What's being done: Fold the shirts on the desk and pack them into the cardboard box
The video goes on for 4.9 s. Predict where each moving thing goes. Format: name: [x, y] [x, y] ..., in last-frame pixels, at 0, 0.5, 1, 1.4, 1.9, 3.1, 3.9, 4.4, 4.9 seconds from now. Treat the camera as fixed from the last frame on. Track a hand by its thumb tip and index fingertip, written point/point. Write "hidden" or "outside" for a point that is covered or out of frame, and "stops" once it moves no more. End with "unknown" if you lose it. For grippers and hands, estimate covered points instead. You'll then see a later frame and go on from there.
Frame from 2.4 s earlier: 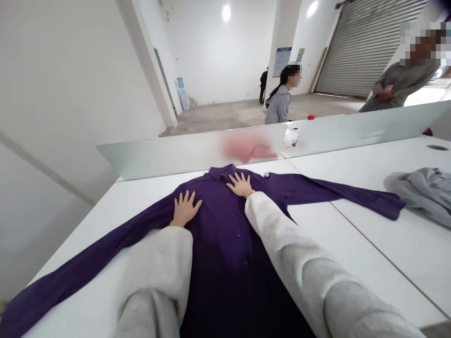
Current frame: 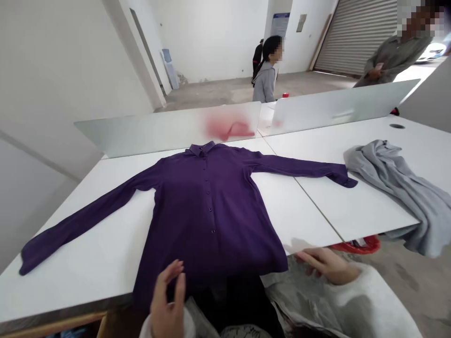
purple button-up shirt: [209, 207] [211, 207] [213, 212] [204, 213] [204, 213] [195, 207] [205, 208] [204, 206] [201, 205]
right hand: [296, 254]/[296, 263] [278, 265]/[283, 271] unknown

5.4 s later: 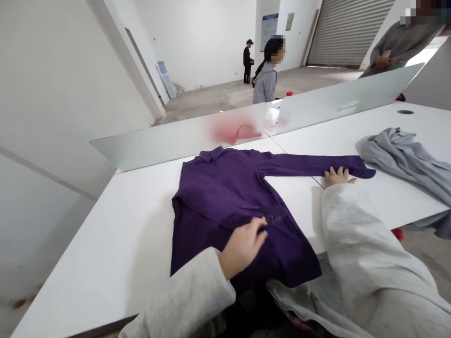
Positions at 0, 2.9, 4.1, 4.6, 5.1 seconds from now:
purple button-up shirt: [233, 211] [223, 219] [228, 214] [220, 216] [224, 216]
left hand: [264, 235]/[265, 223] [218, 275]/[224, 257] [196, 285]/[200, 265] [171, 267]/[186, 252] [193, 267]/[186, 250]
right hand: [327, 171]/[329, 167] [366, 173]/[364, 173] [302, 105]/[299, 105] [199, 284]/[182, 271] [251, 188]/[245, 177]

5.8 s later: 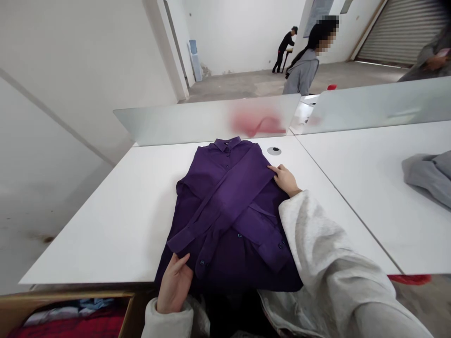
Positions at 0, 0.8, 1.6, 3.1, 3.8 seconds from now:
purple button-up shirt: [230, 207] [231, 206] [229, 207] [234, 215] [234, 217]
left hand: [189, 252]/[183, 234] [184, 249]/[181, 232] [173, 262]/[174, 244] [163, 286]/[162, 269] [162, 287]/[162, 271]
right hand: [276, 174]/[270, 165] [283, 174]/[277, 166] [261, 180]/[260, 169] [316, 281]/[306, 264] [305, 283]/[311, 261]

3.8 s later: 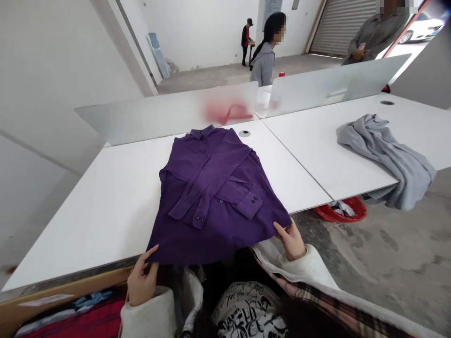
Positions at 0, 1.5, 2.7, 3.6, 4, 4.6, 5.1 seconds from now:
purple button-up shirt: [214, 188] [214, 188] [218, 200] [216, 192] [216, 192] [219, 200] [221, 211]
left hand: [158, 257]/[156, 247] [169, 254]/[175, 235] [158, 307]/[176, 276] [181, 261]/[179, 248] [175, 272]/[170, 260] [162, 286]/[159, 277] [151, 310]/[151, 309]
right hand: [273, 223]/[278, 210] [265, 224]/[258, 215] [293, 250]/[281, 244] [277, 229]/[276, 224] [287, 235]/[283, 226] [302, 236]/[297, 233] [313, 250]/[309, 249]

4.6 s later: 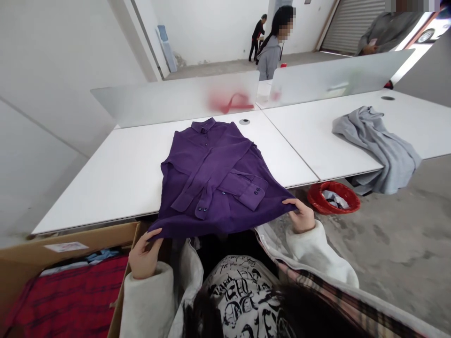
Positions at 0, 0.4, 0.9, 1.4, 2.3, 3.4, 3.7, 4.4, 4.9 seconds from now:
purple button-up shirt: [215, 174] [215, 179] [209, 158] [208, 147] [208, 145] [211, 162] [214, 177] stops
left hand: [162, 235]/[160, 230] [152, 247]/[153, 246] [115, 164]/[109, 162] [153, 120]/[151, 122] [180, 142]/[177, 135] [200, 186]/[194, 176] [197, 205]/[196, 192] [204, 177]/[200, 167] [171, 176]/[170, 169]
right hand: [286, 207]/[282, 204] [293, 214]/[290, 214] [291, 142]/[284, 141] [241, 103]/[241, 107] [225, 119]/[224, 108] [223, 178]/[219, 166] [228, 193]/[222, 179] [212, 178]/[212, 168] [265, 172]/[264, 179]

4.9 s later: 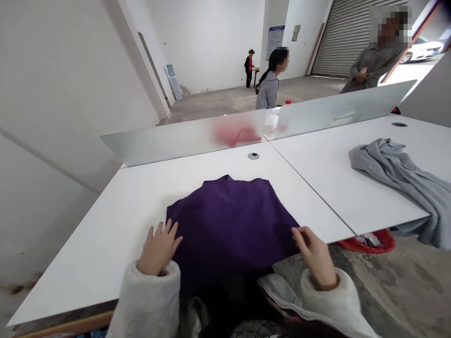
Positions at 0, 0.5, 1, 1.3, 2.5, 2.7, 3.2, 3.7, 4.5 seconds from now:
purple button-up shirt: [229, 228] [240, 232] [240, 227] [253, 221] [222, 220] [219, 223] [216, 233] [213, 228] [213, 233]
left hand: [181, 232]/[179, 220] [237, 190]/[240, 183] [249, 190]/[253, 183] [266, 178]/[269, 175] [222, 166]/[220, 165] [202, 180]/[194, 181] [193, 199]/[185, 201] [201, 209]/[193, 214] [192, 216]/[187, 216]
right hand: [292, 230]/[290, 234] [295, 250]/[288, 262] [290, 241]/[290, 245] [312, 231]/[311, 227] [254, 237]/[247, 211] [227, 258]/[203, 236] [201, 285]/[188, 268] [219, 264]/[210, 244] [229, 267]/[219, 244]

